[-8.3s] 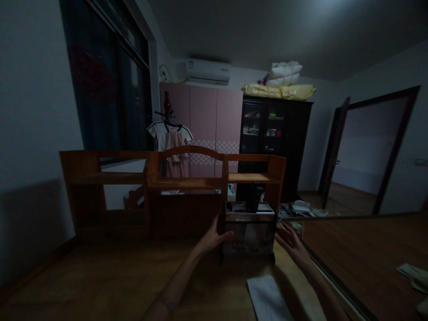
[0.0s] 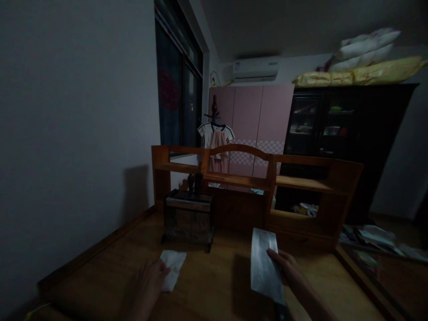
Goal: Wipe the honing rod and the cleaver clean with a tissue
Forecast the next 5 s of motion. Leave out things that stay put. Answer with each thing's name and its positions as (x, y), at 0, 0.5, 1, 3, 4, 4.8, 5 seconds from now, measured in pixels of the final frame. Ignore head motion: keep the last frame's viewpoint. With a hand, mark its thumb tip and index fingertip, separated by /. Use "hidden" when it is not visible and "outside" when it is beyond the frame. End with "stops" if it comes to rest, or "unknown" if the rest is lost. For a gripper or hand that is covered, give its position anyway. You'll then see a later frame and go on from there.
steel cleaver with black handle: (267, 266) (265, 276) (265, 284) (265, 285) (277, 275) (266, 281) (264, 281)
white tissue: (171, 268) (211, 238) (264, 251) (256, 247) (276, 279) (268, 261) (268, 265)
left hand: (167, 266)/(164, 270) (204, 235)/(205, 237) (263, 263)/(270, 249) (261, 264)/(261, 244) (279, 302)/(289, 284) (276, 291)/(282, 265) (270, 275)/(275, 257)
right hand: (269, 250)/(269, 259) (267, 257)/(263, 257) (264, 272)/(261, 256) (273, 261)/(263, 251) (287, 257)/(280, 251) (280, 254)/(262, 255) (279, 252)/(262, 253)

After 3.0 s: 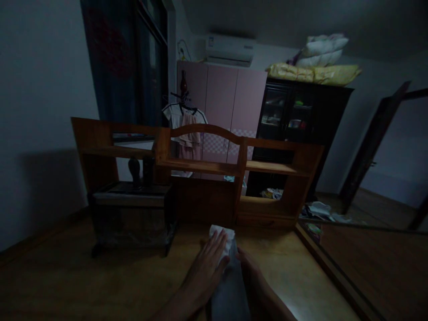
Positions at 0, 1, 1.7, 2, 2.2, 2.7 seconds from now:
steel cleaver with black handle: (229, 284) (244, 266) (232, 278) (229, 279) (226, 283) (227, 288)
white tissue: (222, 241) (242, 276) (234, 256) (234, 261) (227, 246) (230, 248)
left hand: (227, 259)/(228, 236) (244, 304)/(256, 278) (241, 291)/(249, 257) (235, 272)/(242, 249) (228, 258)/(232, 237) (233, 263)/(237, 241)
right hand: (239, 254)/(230, 243) (254, 245)/(248, 239) (248, 243)/(229, 248) (246, 242)/(228, 245) (241, 246)/(226, 245) (241, 250)/(230, 243)

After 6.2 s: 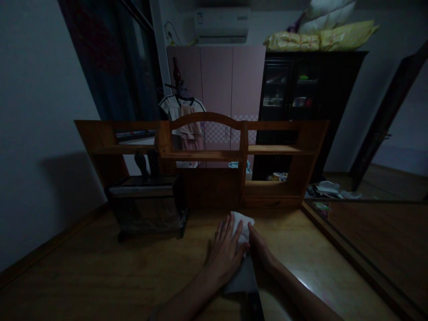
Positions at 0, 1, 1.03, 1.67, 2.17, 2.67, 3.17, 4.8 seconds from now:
white tissue: (241, 229) (240, 228) (240, 229) (240, 229) (240, 232) (239, 231) (242, 232) (242, 252)
left hand: (248, 246)/(243, 221) (247, 246)/(243, 220) (247, 246)/(244, 221) (247, 246)/(243, 221) (238, 234)/(243, 219) (235, 240)/(244, 227) (234, 238)/(245, 230) (239, 238)/(245, 228)

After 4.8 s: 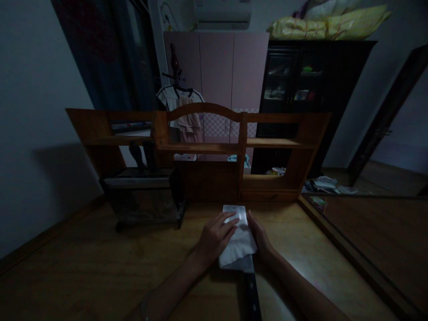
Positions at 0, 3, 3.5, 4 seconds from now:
white tissue: (237, 243) hidden (236, 227) (237, 228)

